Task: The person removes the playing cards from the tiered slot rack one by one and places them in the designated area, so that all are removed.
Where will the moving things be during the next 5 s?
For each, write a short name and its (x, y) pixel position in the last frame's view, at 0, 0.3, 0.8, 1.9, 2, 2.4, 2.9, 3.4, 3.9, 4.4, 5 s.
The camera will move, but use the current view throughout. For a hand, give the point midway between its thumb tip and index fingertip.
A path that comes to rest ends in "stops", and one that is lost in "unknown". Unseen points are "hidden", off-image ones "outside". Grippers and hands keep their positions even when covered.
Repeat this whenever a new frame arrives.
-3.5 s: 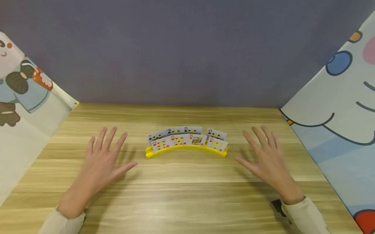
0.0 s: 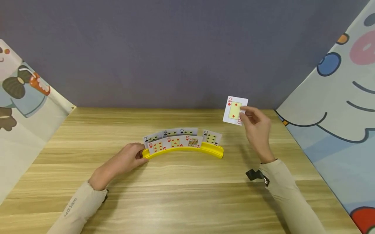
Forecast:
two of diamonds playing card: (235, 110) (230, 109) (224, 113) (223, 123) (223, 124) (220, 127) stops
right hand: (244, 111) (239, 108) (231, 115) (230, 126) (230, 126) (228, 129) (228, 129) (228, 124) (227, 119) (217, 120) (200, 134)

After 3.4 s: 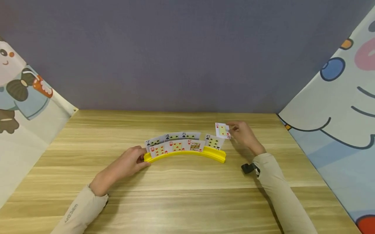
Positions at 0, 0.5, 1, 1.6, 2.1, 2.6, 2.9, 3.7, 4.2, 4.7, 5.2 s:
king of diamonds playing card: (195, 146) (195, 146) (195, 146) (195, 146) (195, 146) (194, 147) (193, 147) (194, 147) (194, 144) (205, 138) (216, 127)
right hand: (230, 128) (229, 122) (219, 124) (202, 138) (200, 145) (200, 149) (200, 150) (202, 151) (200, 145) (212, 134) (223, 126)

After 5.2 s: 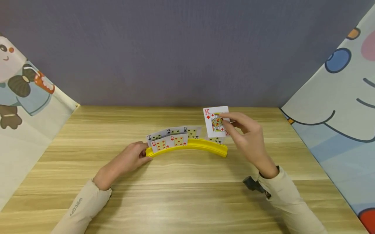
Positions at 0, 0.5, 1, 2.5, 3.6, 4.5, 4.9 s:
king of diamonds playing card: (217, 122) (233, 112) (240, 111) (241, 126) (238, 126) stops
right hand: (224, 121) (242, 110) (248, 108) (251, 125) (247, 130) (247, 130) (242, 124)

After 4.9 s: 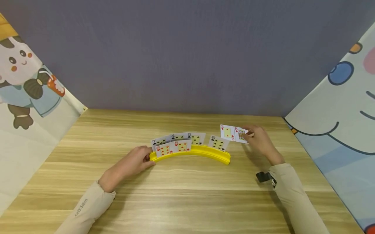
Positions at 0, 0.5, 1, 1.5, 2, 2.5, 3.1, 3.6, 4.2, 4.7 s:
five of hearts playing card: (183, 146) (183, 146) (183, 146) (183, 146) (183, 147) (182, 148) (182, 148) (184, 144) (187, 145) (198, 141)
right hand: (245, 131) (234, 127) (212, 135) (192, 148) (190, 149) (188, 151) (188, 153) (189, 149) (192, 146) (205, 141)

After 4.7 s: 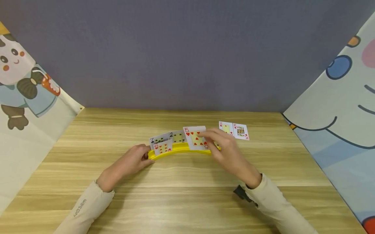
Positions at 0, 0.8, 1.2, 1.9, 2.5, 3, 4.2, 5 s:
five of hearts playing card: (197, 138) (222, 123) (242, 114) (250, 115) (257, 120) (257, 126) (256, 133) (255, 134)
right hand: (204, 138) (232, 123) (252, 114) (260, 113) (264, 119) (264, 125) (264, 135) (261, 135)

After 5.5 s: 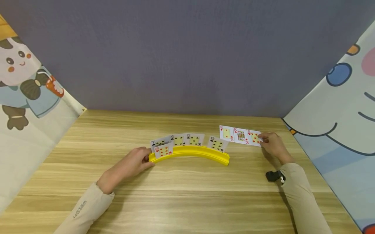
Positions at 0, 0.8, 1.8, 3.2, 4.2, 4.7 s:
right hand: (262, 140) (259, 131) (228, 126) (167, 152) (168, 155) (169, 159)

